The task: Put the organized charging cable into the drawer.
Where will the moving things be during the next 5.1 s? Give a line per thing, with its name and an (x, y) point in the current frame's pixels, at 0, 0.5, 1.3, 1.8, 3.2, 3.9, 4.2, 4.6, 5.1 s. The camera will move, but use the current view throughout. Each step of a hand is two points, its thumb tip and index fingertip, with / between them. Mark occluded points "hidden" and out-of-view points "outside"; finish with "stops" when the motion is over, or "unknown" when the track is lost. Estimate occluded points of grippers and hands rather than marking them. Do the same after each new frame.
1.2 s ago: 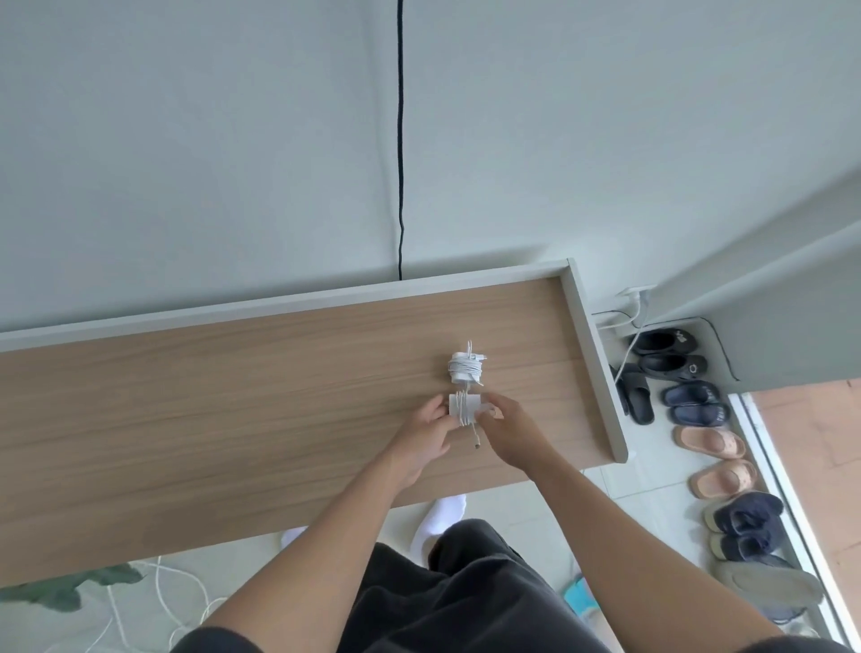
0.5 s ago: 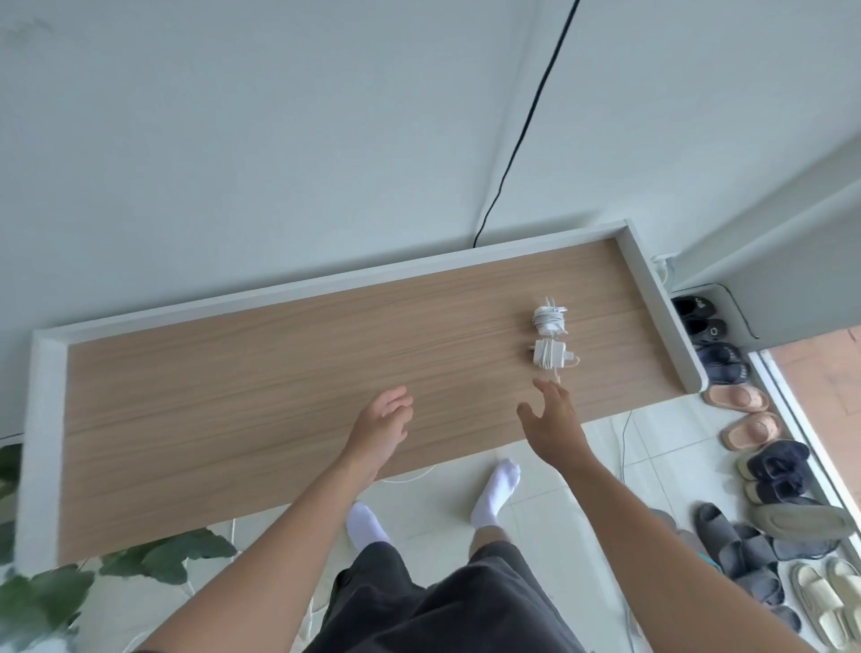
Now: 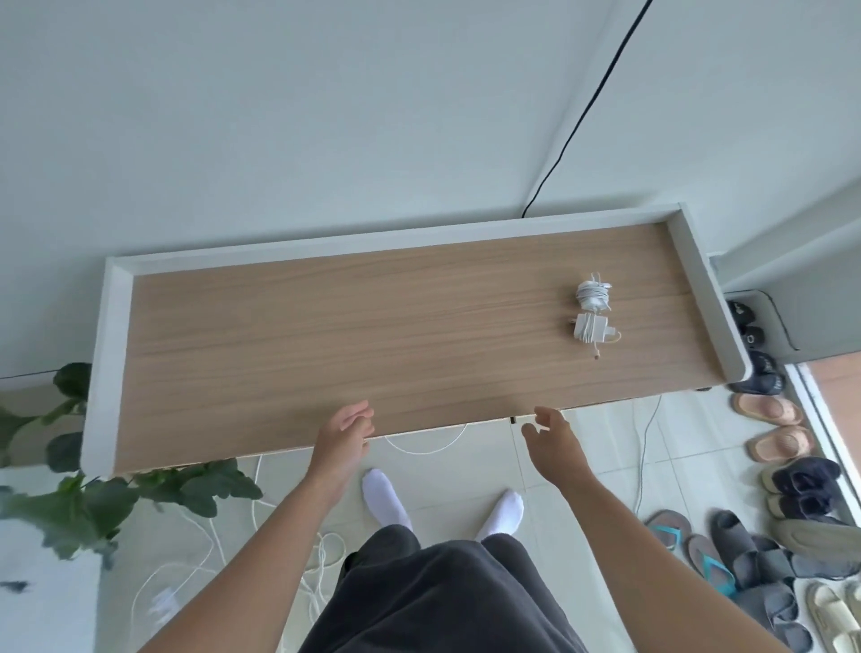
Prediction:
white charger with wrapped cable: (592, 329) (592, 329) (592, 329) (592, 329) (592, 329) (592, 329) (590, 325) (556, 351) (434, 449)
white charger with wrapped cable: (593, 295) (593, 295) (593, 295) (593, 295) (593, 295) (593, 295) (592, 290) (587, 293) (501, 408)
white drawer with wooden front: hidden (442, 432) (435, 440) (441, 454) (444, 503) stops
left hand: (364, 422)/(372, 407) (357, 460)/(350, 457) (350, 461)/(346, 461) (388, 463)/(392, 458) (456, 419)/(464, 427) (598, 339)/(562, 320) (608, 337)/(571, 315) (568, 363)/(543, 347) (451, 457)/(430, 440)
right hand: (527, 427)/(537, 413) (529, 433)/(544, 418) (521, 432)/(540, 425) (487, 461)/(492, 438) (554, 431)/(560, 420) (606, 304)/(621, 298) (579, 293)/(602, 278) (570, 299)/(589, 288) (482, 412)/(501, 397)

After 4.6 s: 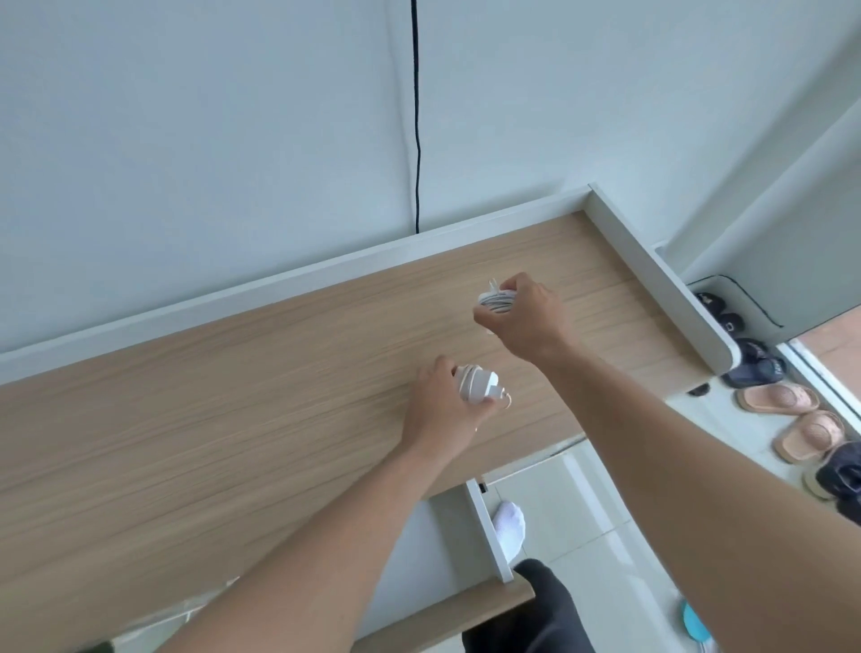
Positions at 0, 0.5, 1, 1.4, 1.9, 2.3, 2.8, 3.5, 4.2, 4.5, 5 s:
white charger with wrapped cable: (478, 385) (299, 590) outside (306, 634) (327, 574) (321, 580) outside outside hidden hidden hidden
white charger with wrapped cable: (499, 300) (399, 490) (393, 606) (389, 596) (385, 544) (383, 541) (348, 610) (348, 610) hidden hidden hidden
white drawer with wooden front: (430, 579) (430, 579) (430, 579) (430, 579) (430, 579) (430, 579) (430, 579) (373, 601) (356, 528) (343, 527) hidden
left hand: (499, 398)/(463, 384) (337, 595)/(305, 569) outside/(301, 614) (328, 642)/(306, 595) (341, 590)/(329, 540) (344, 582)/(328, 532) outside/(307, 587) outside/(267, 584) (292, 593)/(253, 517) (259, 530)/(231, 476) (263, 470)/(224, 422)
right hand: (479, 312)/(504, 295) (373, 504)/(406, 471) (372, 610)/(407, 570) (372, 602)/(404, 558) (378, 551)/(404, 516) (376, 541)/(407, 500) (352, 652)/(390, 540) outside/(355, 553) (354, 578)/(337, 495) (339, 543)/(337, 470) (295, 458)/(325, 390)

